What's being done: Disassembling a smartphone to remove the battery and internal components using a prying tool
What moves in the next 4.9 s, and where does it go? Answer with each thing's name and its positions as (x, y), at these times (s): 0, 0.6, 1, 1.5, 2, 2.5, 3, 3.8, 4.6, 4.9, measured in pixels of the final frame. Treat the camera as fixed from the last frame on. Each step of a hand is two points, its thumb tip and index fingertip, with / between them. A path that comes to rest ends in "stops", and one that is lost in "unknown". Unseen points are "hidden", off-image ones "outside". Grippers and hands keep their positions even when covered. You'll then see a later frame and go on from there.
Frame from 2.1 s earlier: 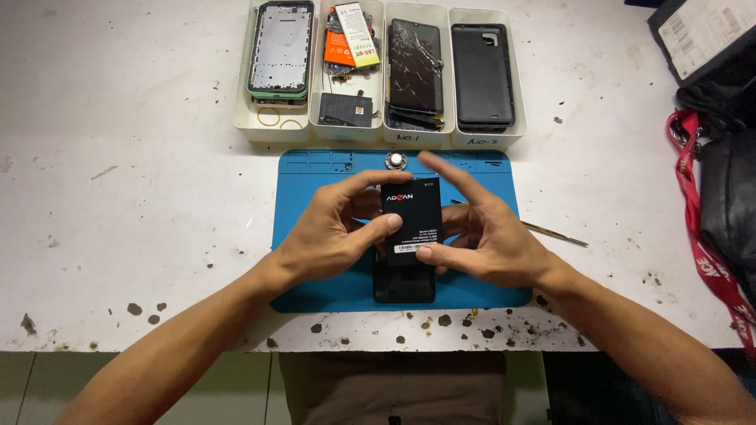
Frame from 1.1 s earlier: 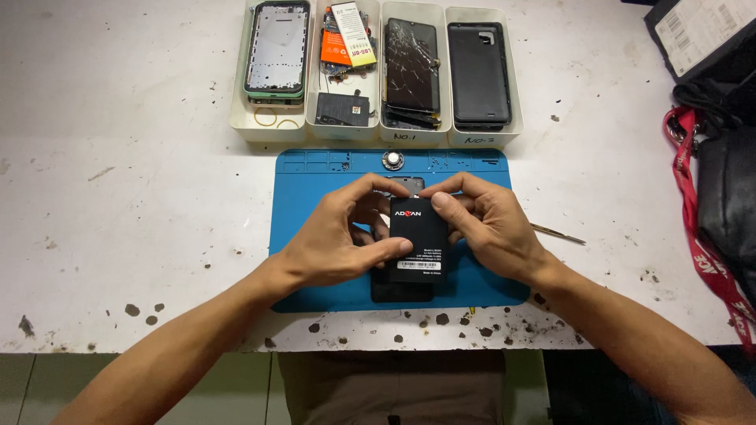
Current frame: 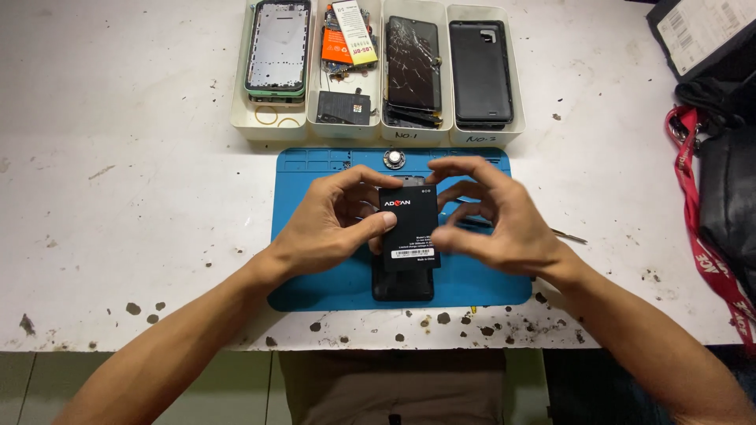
black Advan phone battery: (410, 227) (415, 234) (413, 229) (414, 225) (413, 224) (419, 246) (434, 222) (412, 238) (416, 235) (413, 243)
left hand: (391, 221)/(402, 187) (395, 222)/(406, 189) (393, 218)/(405, 185) (394, 217)/(405, 182) (394, 219)/(402, 183) (400, 231)/(412, 199) (380, 190)/(388, 180) (390, 208)/(395, 203) (387, 209)/(392, 184) (406, 263)/(415, 207)
right hand: (433, 241)/(432, 165) (457, 181)/(446, 156) (436, 210)/(417, 181) (420, 266)/(416, 170) (426, 267)/(413, 166) (432, 213)/(420, 211) (439, 199)/(433, 188) (413, 276)/(409, 177) (424, 282)/(415, 188) (443, 287)/(411, 215)

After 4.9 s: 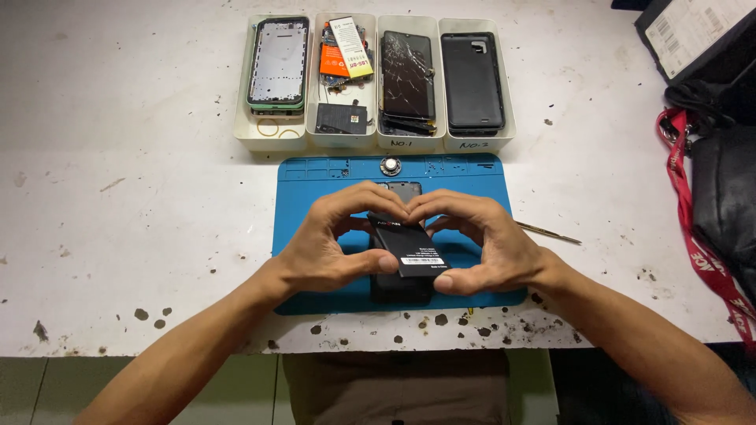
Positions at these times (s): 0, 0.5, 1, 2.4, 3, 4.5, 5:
black Advan phone battery: (406, 244) (408, 218) (414, 222) (337, 107) (336, 112) (332, 100) (324, 115)
left hand: (400, 264)/(408, 210) (380, 205)/(405, 206) (398, 233)/(411, 214) (275, 112)/(286, 144) (273, 111)/(285, 146) (275, 116)/(273, 157) (277, 117)/(270, 158)
right hand: (436, 286)/(406, 218) (435, 223)/(418, 214) (440, 194)/(426, 232) (362, 100)/(346, 105) (363, 122)/(352, 117) (324, 109)/(362, 91) (329, 116)/(347, 101)

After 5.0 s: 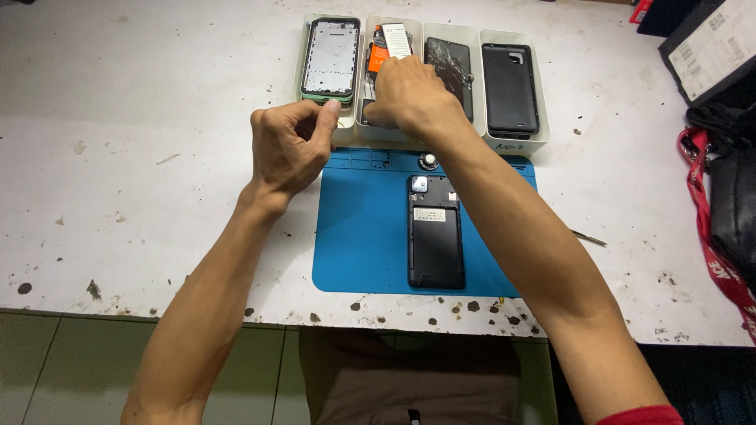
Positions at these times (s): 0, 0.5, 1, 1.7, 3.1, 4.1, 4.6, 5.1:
black Advan phone battery: (370, 109) (385, 102) (379, 104) stops
small black screwdriver: (503, 221) (503, 221) (503, 221) (503, 221) (503, 221) (500, 212) (525, 157) (523, 163)
left hand: (338, 104)/(326, 142) (334, 101)/(321, 143) (336, 101)/(322, 143) (337, 105)/(329, 139) (395, 185)/(391, 180) (367, 145)/(356, 157) (382, 169)/(376, 171) (397, 185)/(398, 181)
right hand: (374, 111)/(391, 98) (395, 127)/(391, 78) (375, 116)/(382, 100) (399, 111)/(379, 120) (527, 194)/(526, 191) (507, 208)/(502, 210) (530, 160)/(516, 145) (526, 162)/(514, 140)

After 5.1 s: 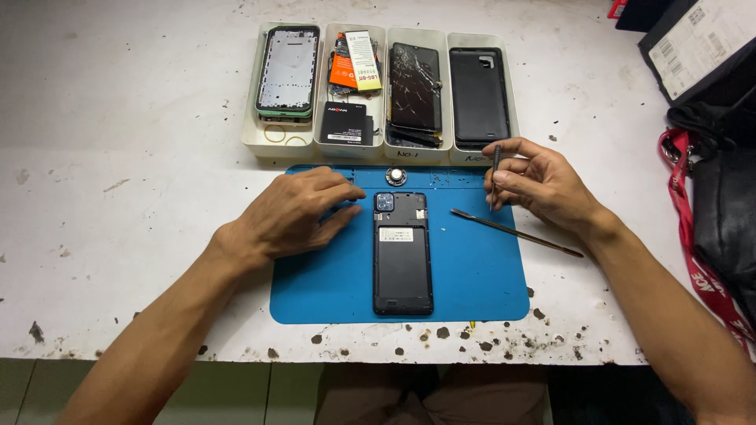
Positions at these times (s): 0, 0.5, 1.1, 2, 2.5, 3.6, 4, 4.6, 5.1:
small black screwdriver: (495, 176) (465, 190) (462, 179) (451, 202) (449, 205) (431, 213) (427, 209) (447, 213) (449, 213)
left hand: (360, 207)/(361, 202) (385, 247)/(387, 187) (382, 239)/(390, 201) (382, 244)/(386, 194) (383, 244)/(385, 196) (384, 242)/(386, 197) (383, 234)/(388, 194) (442, 208)/(453, 207) (443, 210)/(452, 207)
right hand: (497, 176)/(486, 151) (470, 185)/(464, 169) (465, 171)/(467, 157) (451, 199)/(453, 186) (449, 200)/(451, 189) (434, 212)/(425, 205) (430, 209)/(426, 200) (432, 214)/(443, 214) (435, 212)/(445, 214)

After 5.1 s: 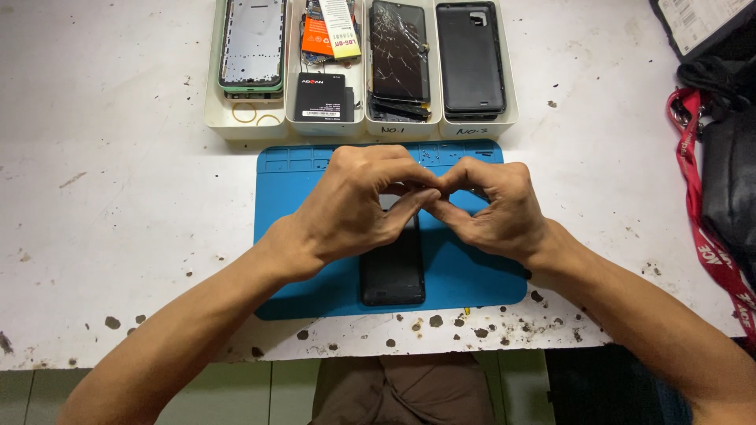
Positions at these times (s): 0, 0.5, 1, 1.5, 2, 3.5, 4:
right hand: (422, 193)/(433, 195) (427, 190)/(432, 195) (430, 189)/(427, 195) (427, 200)/(436, 169) (423, 197)/(436, 169) (423, 203)/(425, 146) (428, 198)/(429, 139)

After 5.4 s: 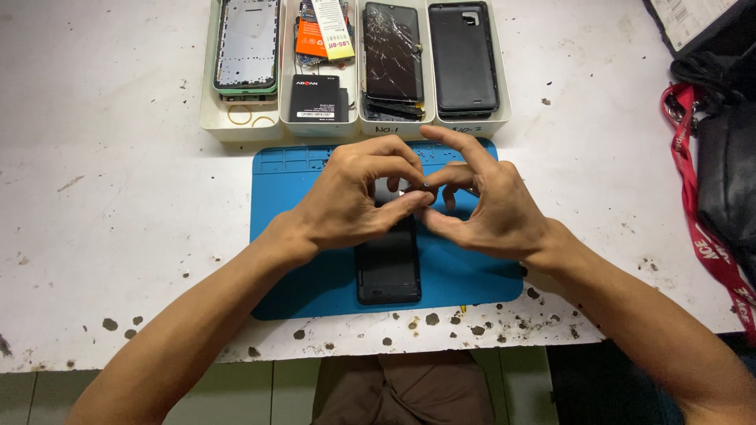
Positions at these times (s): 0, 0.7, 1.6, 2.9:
small black screwdriver: (424, 192) (427, 192) (428, 174) (285, 151)
left hand: (425, 189)/(426, 192) (423, 189)/(427, 189) (296, 117)/(299, 100) (256, 186)/(274, 169)
right hand: (428, 209)/(423, 126) (429, 203)/(420, 129) (425, 186)/(432, 114) (282, 159)/(290, 140)

